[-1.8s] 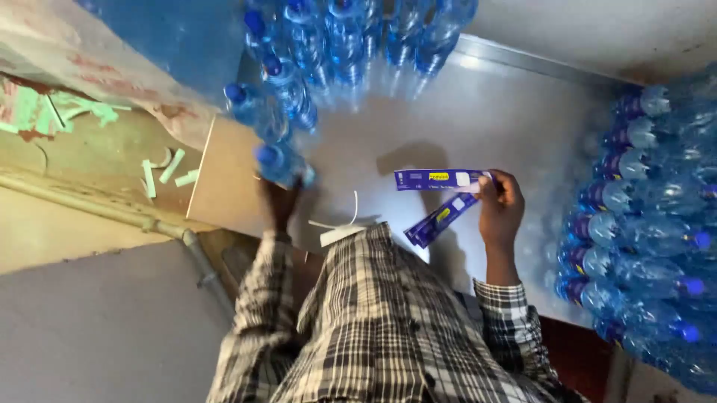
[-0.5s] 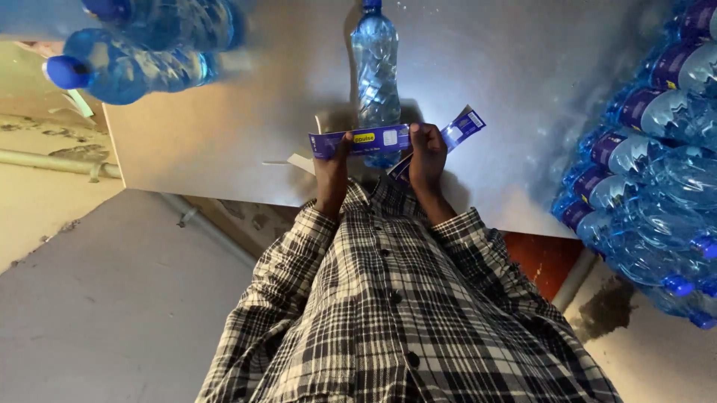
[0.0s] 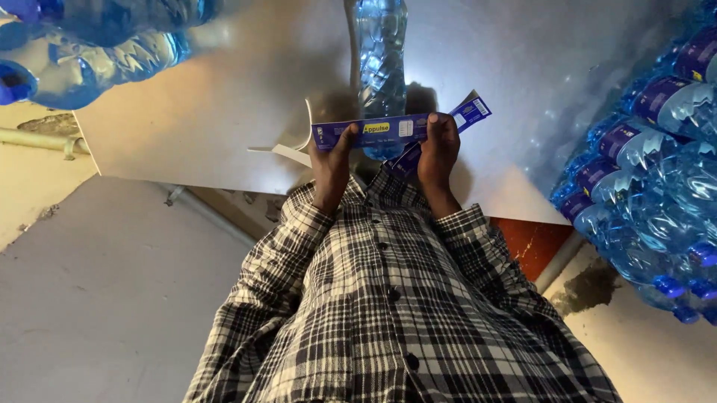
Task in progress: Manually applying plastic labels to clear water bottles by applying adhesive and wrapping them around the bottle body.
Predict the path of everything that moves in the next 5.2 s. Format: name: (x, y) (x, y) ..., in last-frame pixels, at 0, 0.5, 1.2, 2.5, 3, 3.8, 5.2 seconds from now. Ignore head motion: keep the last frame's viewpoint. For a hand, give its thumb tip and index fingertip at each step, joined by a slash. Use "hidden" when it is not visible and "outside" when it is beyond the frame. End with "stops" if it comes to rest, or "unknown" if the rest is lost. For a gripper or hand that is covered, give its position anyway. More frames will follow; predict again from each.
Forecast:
clear blue-capped water bottle: (381, 62) (381, 62) (357, 70) (449, 101) (517, 182) (649, 51) outside
purple bottle label: (375, 130) (372, 124) (346, 125) (419, 172) (461, 198) (609, 58) outside
purple bottle label: (462, 118) (462, 118) (462, 118) (462, 118) (462, 118) (462, 118) (482, 130)
left hand: (365, 113)/(352, 123) (360, 107)/(353, 120) (330, 97)/(334, 114) (356, 135)/(367, 130) (383, 131)/(395, 129) (331, 142)/(336, 140) (399, 95)/(399, 89)
right hand: (432, 112)/(426, 125) (434, 110)/(429, 120) (384, 112)/(380, 106) (484, 71)/(408, 44) (465, 163)/(473, 149) (609, 34)/(662, 40) (506, 121)/(506, 112)

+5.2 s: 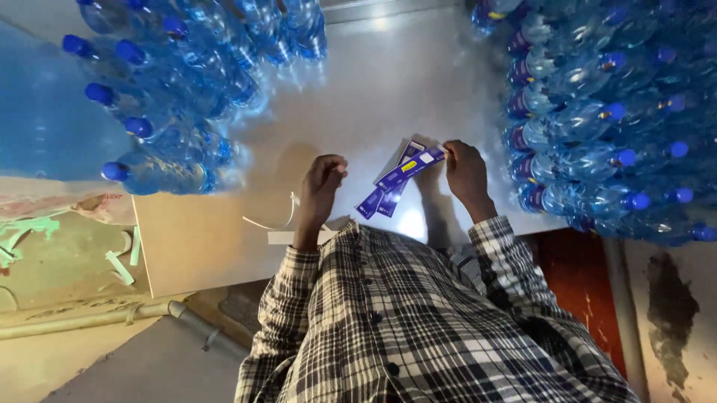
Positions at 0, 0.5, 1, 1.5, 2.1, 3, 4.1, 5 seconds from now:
clear blue-capped water bottle: (162, 176) (162, 176) (162, 176) (162, 176) (162, 176) (162, 176) (312, 162) (319, 141)
purple bottle label: (410, 167) (383, 181) (339, 167) (312, 187) (275, 190) (304, 161) (313, 189) (319, 183)
white backing paper strip: hidden hidden (310, 159) (299, 242) (272, 234) stops
left hand: (341, 165)/(343, 161) (372, 150)/(363, 139) (312, 160)/(309, 169) (294, 237)/(274, 222) (231, 211)/(223, 209) (216, 170)/(159, 188) (342, 188)/(309, 164) (321, 184)/(318, 189)
right hand: (447, 154)/(444, 147) (404, 149)/(390, 142) (358, 154)/(361, 159) (337, 174)/(334, 169) (347, 150)/(334, 151) (367, 157)/(368, 149) (361, 177)/(362, 177) (373, 163)/(381, 171)

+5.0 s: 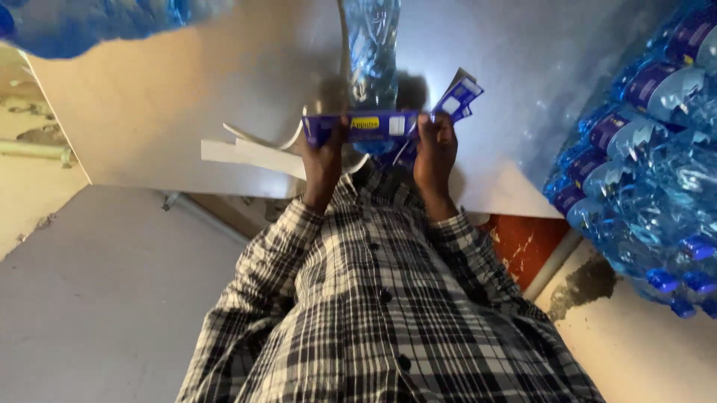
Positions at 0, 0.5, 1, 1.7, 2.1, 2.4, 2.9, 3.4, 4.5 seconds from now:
clear blue-capped water bottle: (372, 62) (372, 62) (372, 62) (353, 73) (361, 80) (375, 59) (416, 68) (458, 100) outside
purple bottle label: (364, 125) (370, 123) (375, 120) (348, 123) (354, 123) (367, 122) (395, 135) (431, 150) (606, 9)
left hand: (351, 116)/(345, 121) (360, 108)/(350, 115) (360, 105)/(354, 114) (326, 112)/(331, 115) (327, 107)/(339, 115) (326, 104)/(332, 104) (355, 100)/(367, 104) (399, 145)/(396, 115) (330, 137)/(332, 134)
right hand: (420, 112)/(422, 123) (426, 108)/(427, 120) (424, 105)/(424, 115) (365, 115)/(369, 96) (358, 50)/(361, 38) (399, 20)/(356, 14) (447, 55)/(395, 32) (468, 86)/(441, 76) (558, 36)/(586, 44)

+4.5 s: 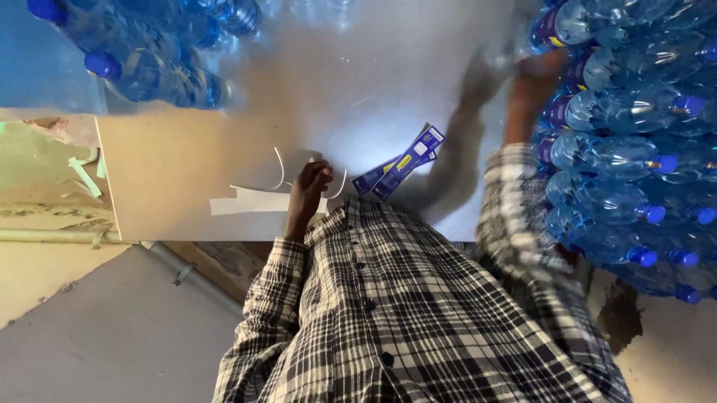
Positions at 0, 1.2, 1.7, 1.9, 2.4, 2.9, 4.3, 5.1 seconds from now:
clear blue-capped water bottle: (157, 78) (157, 78) (157, 78) (157, 78) (157, 78) (157, 78) (157, 78) (184, 60)
purple bottle label: (406, 163) (406, 140) (407, 120) (434, 118) (350, 160) (319, 158) (162, 182) (377, 113)
white backing paper strip: hidden hidden (377, 120) (335, 133) (329, 164) (321, 211) (326, 194) (283, 227)
left hand: (328, 169)/(329, 166) (408, 120)/(394, 109) (373, 111)/(369, 123) (304, 136)/(289, 124) (379, 150)/(377, 142) (291, 133)/(292, 133) (140, 191)/(124, 192) (227, 72)/(163, 71)
right hand: (526, 55)/(552, 59) (425, 132)/(419, 131) (418, 131)/(418, 135) (473, 117)/(480, 121) (395, 143)/(383, 138) (381, 138)/(372, 128) (354, 197)/(349, 187) (418, 130)/(419, 116)

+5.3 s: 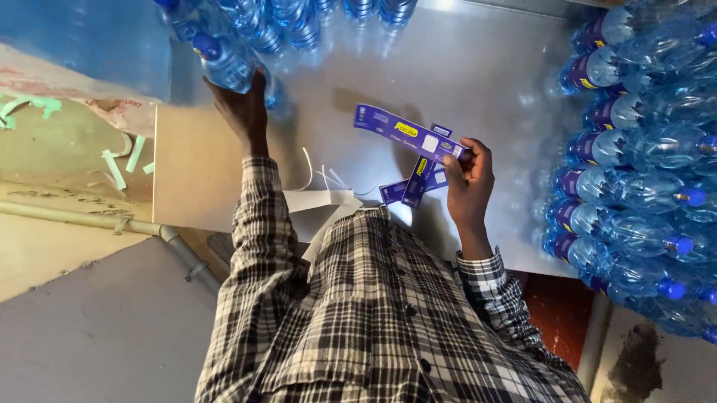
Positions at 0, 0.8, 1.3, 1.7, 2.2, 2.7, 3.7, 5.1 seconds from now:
clear blue-capped water bottle: (233, 67) (350, 124) (350, 124) (350, 124) (350, 124) (340, 135) (372, 122) (581, 133)
purple bottle label: (408, 131) (353, 156) (360, 171) (360, 169) (365, 168) (348, 175) (373, 173) (521, 139)
left hand: (264, 69)/(219, 61) (361, 162)/(346, 147) (354, 171)/(347, 168) (354, 168)/(348, 164) (356, 165)/(351, 162) (338, 164)/(342, 165) (355, 173)/(366, 157) (379, 181)/(382, 172)
right hand: (450, 155)/(461, 144) (403, 146)/(405, 157) (419, 150)/(419, 159) (419, 147)/(417, 154) (407, 144)/(407, 152) (379, 153)/(375, 151) (407, 88)/(354, 104) (576, 123)/(627, 131)

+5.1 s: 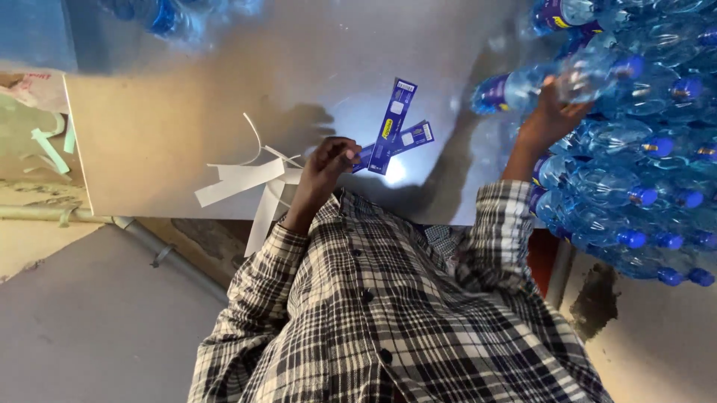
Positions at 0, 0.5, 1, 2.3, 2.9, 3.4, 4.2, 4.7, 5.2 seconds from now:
clear blue-capped water bottle: (555, 84) (594, 32) stops
clear blue-capped water bottle: hidden outside outside outside outside outside outside outside (68, 22)
purple bottle label: (493, 94) (535, 49) stops
purple bottle label: (403, 142) (403, 142) (431, 142) (452, 167) (495, 208) (399, 238) (154, 137) (225, 128) (130, 305)
white backing paper strip: hidden hidden hidden hidden (335, 105) (315, 143) (273, 225) stops
left hand: (349, 152)/(352, 141) (339, 149)/(342, 144) (354, 145)/(355, 141) (388, 102)/(374, 94) (308, 101)/(302, 105) (335, 173)/(320, 134) (70, 169)/(61, 161) (320, 137)/(285, 111) outside/(17, 19)
right hand: (547, 72)/(596, 78) (509, 76)/(533, 81) (432, 127)/(442, 118) (404, 120)/(401, 110) (437, 109)/(442, 110) (384, 146)/(382, 140) (351, 127)/(348, 128) (311, 128)/(313, 108) (392, 111)/(395, 106)

